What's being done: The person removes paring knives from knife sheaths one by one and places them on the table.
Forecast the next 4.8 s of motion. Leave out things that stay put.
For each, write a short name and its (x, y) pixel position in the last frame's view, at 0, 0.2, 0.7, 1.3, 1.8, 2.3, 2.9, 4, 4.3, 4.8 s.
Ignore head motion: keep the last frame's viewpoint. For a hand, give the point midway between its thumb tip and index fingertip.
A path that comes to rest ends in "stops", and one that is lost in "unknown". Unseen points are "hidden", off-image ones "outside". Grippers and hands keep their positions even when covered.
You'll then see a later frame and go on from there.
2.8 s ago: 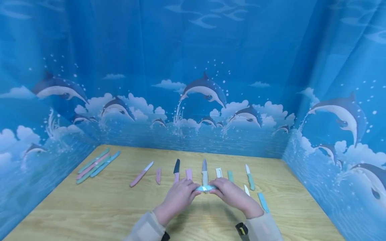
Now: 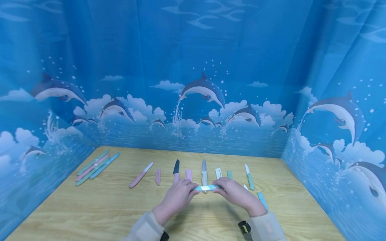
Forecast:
blue-handled paring knife: (200, 188) (200, 188) (200, 188) (200, 188) (199, 188) (198, 187) (199, 187) (227, 215) (229, 214) (230, 212)
blue knife sheath: (214, 187) (215, 187) (216, 187) (217, 186) (218, 186) (220, 185) (235, 181) (241, 208) stops
left hand: (199, 191) (198, 191) (197, 191) (197, 191) (197, 191) (196, 190) (197, 191) (226, 209) (229, 207) (230, 204)
right hand: (212, 189) (212, 189) (213, 189) (214, 189) (216, 188) (218, 188) (233, 181) (238, 200) (240, 203) (240, 204)

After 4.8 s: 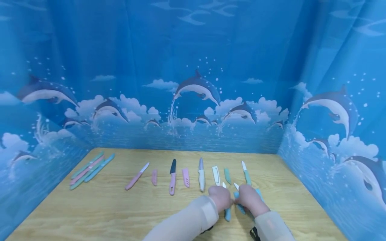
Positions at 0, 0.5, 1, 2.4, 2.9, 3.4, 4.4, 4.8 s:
blue-handled paring knife: (228, 210) (223, 204) stops
blue knife sheath: (241, 206) (240, 206) (240, 206) (237, 205) (237, 205) (234, 196) stops
blue-handled paring knife: (97, 171) (97, 171) (97, 171) (101, 167) hidden hidden (176, 175) (187, 185)
blue knife sheath: (108, 161) (108, 161) (108, 161) (108, 160) hidden hidden (188, 173) (197, 183)
left hand: (227, 202) (207, 170) (150, 152) (99, 175) unknown
right hand: (238, 202) (238, 201) (237, 202) (237, 203) (236, 202) (227, 182) (198, 186) (198, 185)

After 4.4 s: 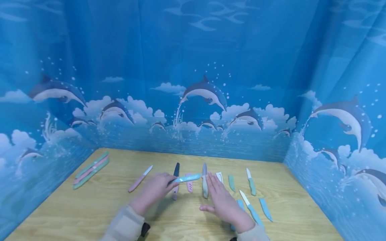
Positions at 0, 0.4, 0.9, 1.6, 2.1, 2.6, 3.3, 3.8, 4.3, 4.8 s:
blue-handled paring knife: (180, 179) (191, 190) (192, 195) (193, 196) stops
blue knife sheath: (192, 177) (201, 188) (201, 195) (202, 196) (203, 196) (204, 196) (206, 195) stops
left hand: (177, 184) (191, 193) (195, 198) stops

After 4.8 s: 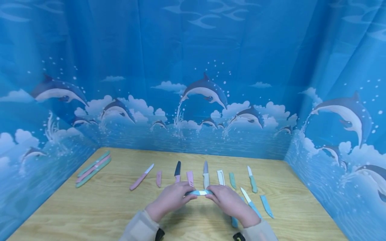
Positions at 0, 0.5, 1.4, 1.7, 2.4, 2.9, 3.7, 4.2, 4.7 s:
blue-handled paring knife: (197, 193) (196, 192) (196, 192) (196, 191) (196, 192) (195, 192) (194, 190) (192, 185) (207, 194)
blue knife sheath: (209, 193) (210, 192) (211, 192) (212, 191) (213, 191) (213, 191) (217, 189) (226, 183) (223, 195)
right hand: (203, 195) (204, 195) (206, 194) (207, 194) (207, 194) (209, 194) (213, 192) (226, 184) (224, 199)

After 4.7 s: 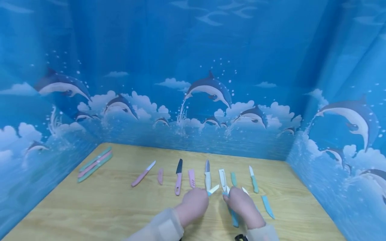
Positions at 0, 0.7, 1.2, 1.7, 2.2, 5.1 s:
blue-handled paring knife: (209, 193) (214, 194) (208, 215) (208, 216) (209, 209) (209, 209)
blue knife sheath: (226, 195) (227, 217) (224, 216) stops
left hand: (202, 202) (207, 207) (208, 209) (209, 210) (208, 203) unknown
right hand: (226, 199) (223, 209) (221, 206) stops

